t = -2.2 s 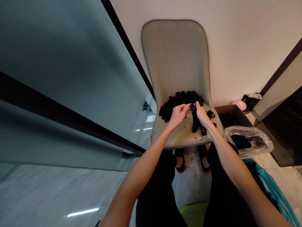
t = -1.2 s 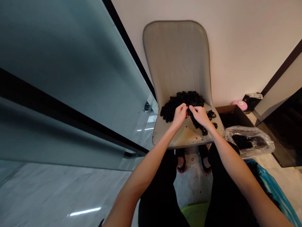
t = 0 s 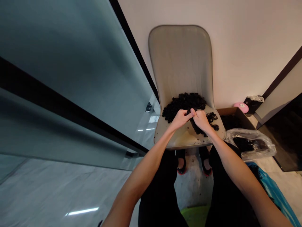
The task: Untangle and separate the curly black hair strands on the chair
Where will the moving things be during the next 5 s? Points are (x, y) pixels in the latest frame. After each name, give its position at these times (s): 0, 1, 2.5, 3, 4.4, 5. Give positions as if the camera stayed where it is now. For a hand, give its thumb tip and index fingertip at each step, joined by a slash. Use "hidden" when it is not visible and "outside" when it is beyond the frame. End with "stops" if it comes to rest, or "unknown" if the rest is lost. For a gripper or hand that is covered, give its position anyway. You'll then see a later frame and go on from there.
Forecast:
left hand: (197, 113)/(187, 120) (196, 113)/(187, 118) (195, 116)/(183, 120) (189, 105)/(186, 114) (194, 113)/(192, 110) (193, 109)/(190, 118)
right hand: (189, 108)/(193, 120) (191, 106)/(195, 118) (186, 110)/(192, 119) (189, 101)/(190, 113) (190, 105)/(193, 116) (190, 105)/(194, 117)

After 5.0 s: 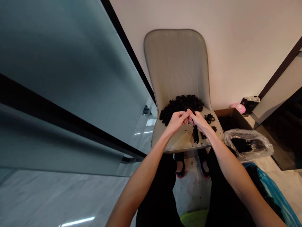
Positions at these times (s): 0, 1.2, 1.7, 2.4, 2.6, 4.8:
left hand: (190, 112)/(187, 121) (190, 120)/(187, 122) (193, 120)/(190, 125) (180, 109)/(177, 118) (183, 105)/(185, 116) (188, 116)/(187, 123)
right hand: (186, 108)/(191, 120) (189, 115)/(191, 124) (189, 115)/(195, 124) (193, 107)/(198, 120) (195, 104)/(197, 118) unknown

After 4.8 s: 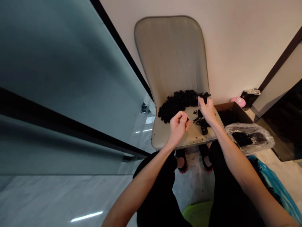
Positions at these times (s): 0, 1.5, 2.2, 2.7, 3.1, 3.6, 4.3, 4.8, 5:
black curly hair strand bundle: hidden (193, 113) (193, 110) (193, 109) (192, 113) (189, 124) (196, 118) (197, 121) (198, 121)
left hand: (186, 111)/(186, 118) (182, 110)/(183, 107) (182, 116)/(182, 116) (183, 117)/(184, 115) (184, 118)/(183, 120) (182, 113)/(181, 118) (185, 113)/(184, 121) (184, 110)/(183, 110) (184, 110)/(182, 111)

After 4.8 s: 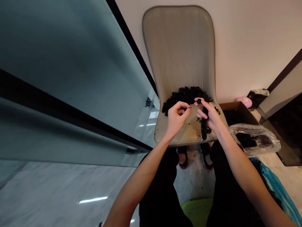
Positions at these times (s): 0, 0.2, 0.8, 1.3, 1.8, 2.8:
black curly hair strand bundle: (204, 120) (204, 120) (207, 120) (210, 112) (206, 116) (208, 116)
left hand: (190, 109)/(189, 108) (191, 108)/(188, 109) (183, 111)/(184, 112) (197, 109)/(198, 110) (191, 105)/(191, 107) (169, 103)/(169, 101)
right hand: (199, 98)/(196, 101) (199, 98)/(199, 103) (201, 100)/(199, 101) (204, 99)/(204, 100) (197, 103)/(197, 103) (203, 108)/(203, 107)

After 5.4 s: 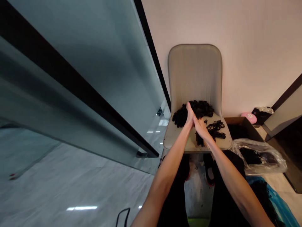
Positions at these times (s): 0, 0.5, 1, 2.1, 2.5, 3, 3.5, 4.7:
black curly hair strand bundle: (199, 134) (199, 128) (199, 127) (202, 129) (200, 133) (197, 132) (195, 128) (200, 122)
left hand: (186, 103)/(192, 102) (189, 112)/(188, 114) (197, 121)/(197, 122) (202, 121)/(197, 129) (203, 123)/(198, 130) (201, 119)/(198, 127) (198, 117)/(196, 121) (197, 118)/(198, 117)
right hand: (191, 119)/(188, 116) (199, 112)/(199, 117) unknown

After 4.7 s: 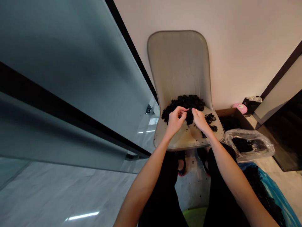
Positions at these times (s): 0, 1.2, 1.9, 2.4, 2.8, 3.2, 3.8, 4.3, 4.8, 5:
black curly hair strand bundle: (189, 117) (188, 121) (184, 117) (196, 118) (189, 120) (188, 120) (189, 123) (188, 117) (184, 119) (184, 121)
left hand: (186, 113)/(187, 112) (185, 110)/(183, 117) (173, 107)/(175, 108) (164, 112)/(164, 111) (174, 111)/(175, 112) (174, 113)/(175, 116) (191, 117)/(185, 121) (188, 113)/(185, 117) (183, 110)/(180, 116) (184, 111)/(183, 116)
right hand: (191, 107)/(190, 116) (190, 106)/(189, 116) (191, 105)/(186, 114) (196, 108)/(196, 114) (191, 113)/(191, 117) (190, 114)/(188, 115) (190, 109)/(190, 115) (189, 107)/(186, 115) (186, 110)/(180, 114) (185, 110)/(179, 114)

